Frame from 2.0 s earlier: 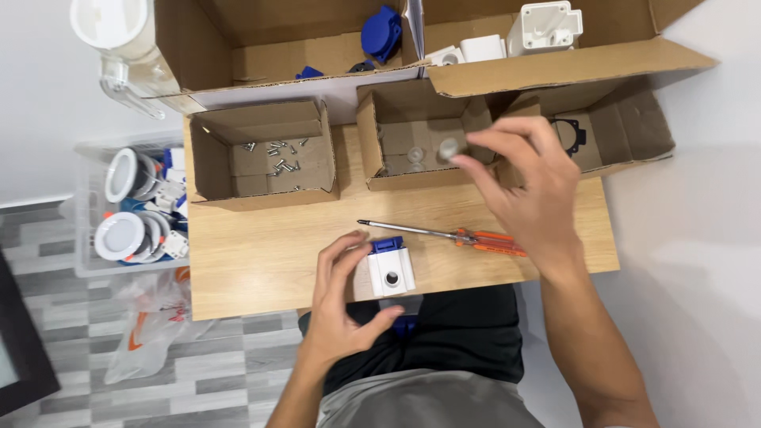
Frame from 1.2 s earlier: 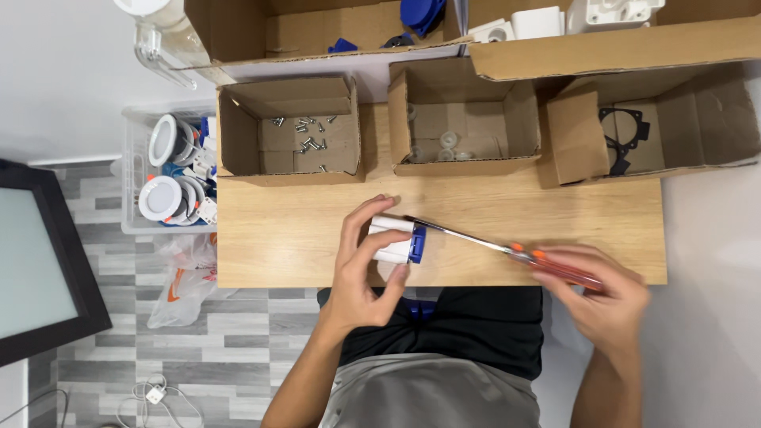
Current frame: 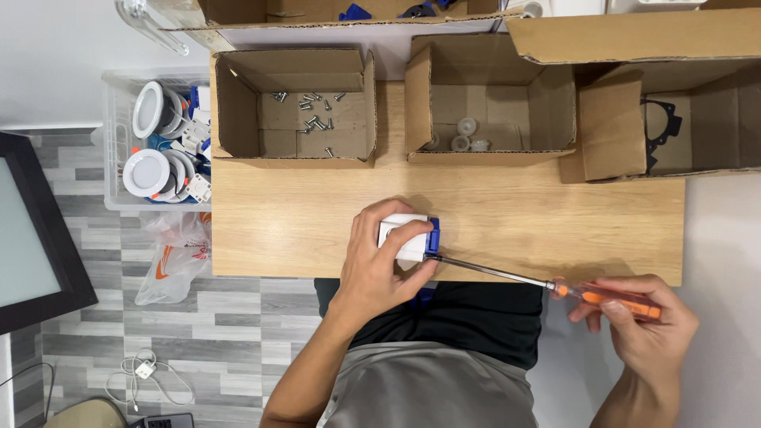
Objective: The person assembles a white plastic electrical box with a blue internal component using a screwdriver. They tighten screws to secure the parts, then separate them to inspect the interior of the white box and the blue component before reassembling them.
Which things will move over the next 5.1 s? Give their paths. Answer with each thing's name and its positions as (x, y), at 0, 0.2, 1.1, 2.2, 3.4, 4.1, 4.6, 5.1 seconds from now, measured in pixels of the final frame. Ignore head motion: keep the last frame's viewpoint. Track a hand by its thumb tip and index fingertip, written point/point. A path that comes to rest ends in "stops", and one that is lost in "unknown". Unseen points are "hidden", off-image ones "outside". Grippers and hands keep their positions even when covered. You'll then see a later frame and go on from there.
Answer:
orange-handled screwdriver: (551, 285) (548, 287) (545, 270) (546, 272) (550, 268) (549, 272) (553, 272) (550, 277)
right hand: (606, 303)/(605, 287) (618, 290)/(591, 286) (577, 297)/(595, 253) (616, 266)/(585, 255) (604, 286)/(612, 265) (601, 283)/(599, 269) (592, 303)/(609, 268) (595, 300)/(596, 279)

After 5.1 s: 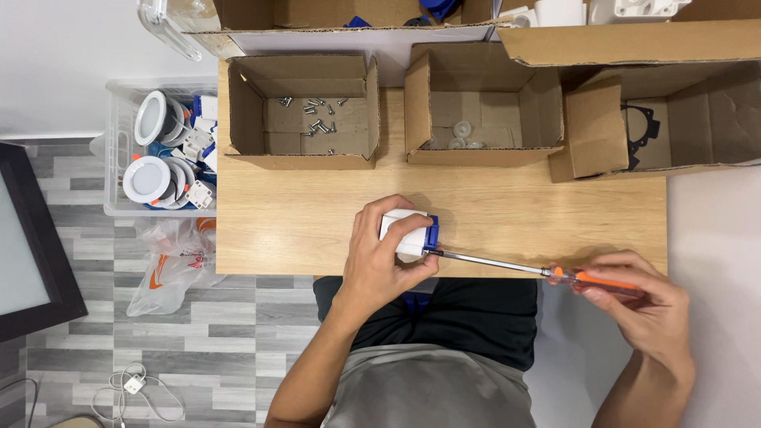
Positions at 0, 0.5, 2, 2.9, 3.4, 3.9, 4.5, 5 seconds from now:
white electrical box with blue cover: (408, 233) (407, 233) (411, 230) (411, 230) (411, 230) (416, 232) (418, 238) (418, 245)
orange-handled screwdriver: (545, 272) (541, 274) (537, 269) (398, 277) (443, 291) (532, 292) (563, 298) (551, 297)
left hand: (430, 249)/(427, 219) (430, 250)/(427, 218) (372, 253)/(385, 205) (319, 187)/(349, 172) (270, 84)/(285, 47) (446, 272)/(436, 201) (454, 272)/(438, 229) (446, 271)/(440, 240)
right hand: (588, 293)/(588, 273) (595, 273)/(576, 258) (578, 300)/(593, 294) (411, 320)/(412, 284) (456, 329)/(444, 293) (546, 330)/(528, 288) (571, 318)/(576, 293) (565, 315)/(566, 294)

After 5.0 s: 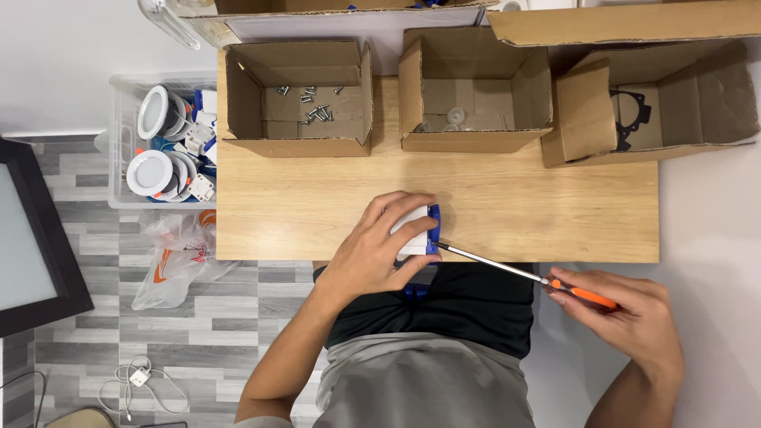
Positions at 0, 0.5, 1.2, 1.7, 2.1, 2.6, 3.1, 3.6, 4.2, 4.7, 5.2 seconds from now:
orange-handled screwdriver: (543, 281) (539, 280) (541, 254) (542, 255) (554, 251) (552, 264) (548, 258) (543, 254) (536, 249) (537, 258) (534, 261)
left hand: (440, 254)/(434, 223) (436, 255)/(435, 227) (433, 256)/(436, 231) (428, 252)/(431, 227) (420, 249)/(422, 227) (418, 243)/(421, 227) (423, 241)/(425, 226) (439, 249)/(436, 229) (451, 247)/(448, 227) (456, 250)/(449, 228) (444, 259)/(441, 234)
right hand: (557, 298)/(558, 277) (553, 298)/(551, 270) (559, 278)/(558, 245) (596, 241)/(575, 250) (593, 271)/(602, 265) (603, 247)/(586, 266) (590, 279)/(611, 269) (589, 255)/(583, 248) (580, 259)/(586, 224) (581, 280)/(596, 265) (590, 263)/(572, 268)

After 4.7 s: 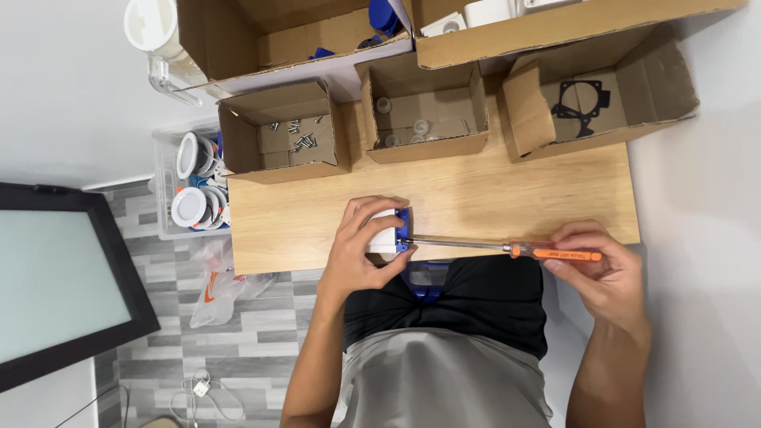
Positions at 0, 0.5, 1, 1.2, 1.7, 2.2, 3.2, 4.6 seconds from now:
orange-handled screwdriver: (507, 247) (505, 250) (511, 249) (508, 251) (516, 253) (513, 253) (527, 250) (474, 150)
small metal screw: hidden hidden hidden hidden hidden hidden (418, 238) (347, 154)
left hand: (414, 246)/(404, 227) (404, 255)/(396, 233) (402, 255)/(395, 233) (402, 253)/(395, 230) (401, 245)/(394, 225) (399, 246)/(392, 227) (392, 245)/(393, 244) (400, 245)/(375, 208)
right hand: (549, 265)/(560, 248) (555, 248)/(542, 254) (545, 271)/(562, 245) (555, 262)/(547, 237) (559, 269)/(565, 251) (554, 272)/(554, 258) (571, 273)/(581, 270) (538, 164)/(562, 143)

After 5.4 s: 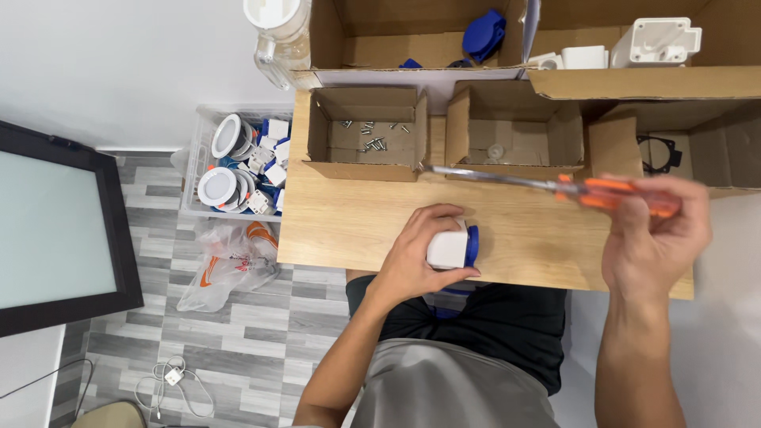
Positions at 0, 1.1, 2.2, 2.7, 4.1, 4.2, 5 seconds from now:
orange-handled screwdriver: (553, 185) (595, 289) (580, 288) stops
left hand: (479, 275)/(459, 230) (483, 268)/(481, 249) (473, 264)/(478, 252) (473, 265)/(479, 253) (467, 261)/(489, 253) stops
right hand: (632, 198)/(641, 184) (676, 294)/(672, 290) (635, 303)/(637, 286) (635, 297)/(628, 273) (628, 302)/(635, 290) (622, 305)/(637, 290) (630, 308)/(652, 292)

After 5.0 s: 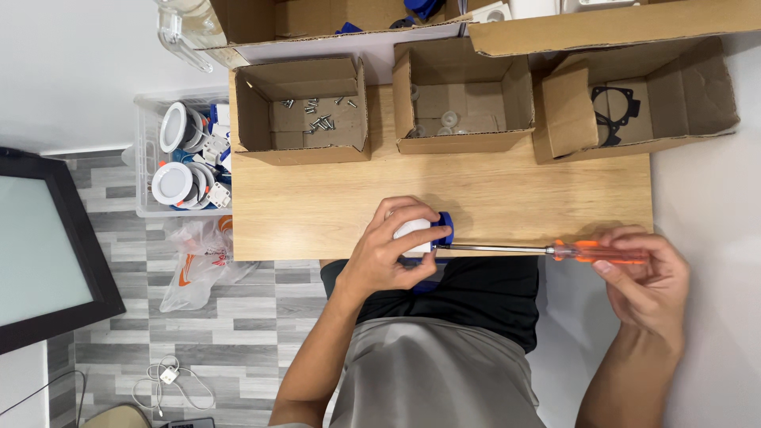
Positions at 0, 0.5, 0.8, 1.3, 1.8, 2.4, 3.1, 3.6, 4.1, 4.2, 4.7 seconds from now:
white electrical box with blue cover: (422, 234) (422, 234) (421, 235) (421, 234) (421, 234) (421, 234) (421, 233) (418, 234) (413, 226) (415, 222) (412, 215)
orange-handled screwdriver: (549, 250) (545, 256) (547, 253) (543, 258) (549, 249) (547, 253) (546, 259) (553, 266) (564, 262) (560, 260) (552, 250)
small metal screw: hidden hidden hidden hidden hidden hidden (435, 246) (435, 245) (446, 238) (444, 236) (440, 212)
left hand: (429, 240)/(448, 230) (428, 241)/(448, 231) (428, 241)/(448, 231) (429, 241)/(447, 231) (428, 241)/(447, 231) (428, 241)/(447, 231) (429, 242)/(447, 232) (429, 244)/(442, 230) (433, 236)/(423, 205) (433, 228)/(420, 200) (409, 209)/(406, 182)
right hand: (598, 266)/(618, 248) (610, 247)/(583, 245) (596, 267)/(605, 249) (614, 245)/(577, 248) (602, 266)/(610, 246) (598, 255)/(589, 247) (589, 271)/(587, 258) (594, 292)/(619, 301) (604, 287)/(634, 299) (600, 285)/(630, 298) (583, 278)/(612, 285)

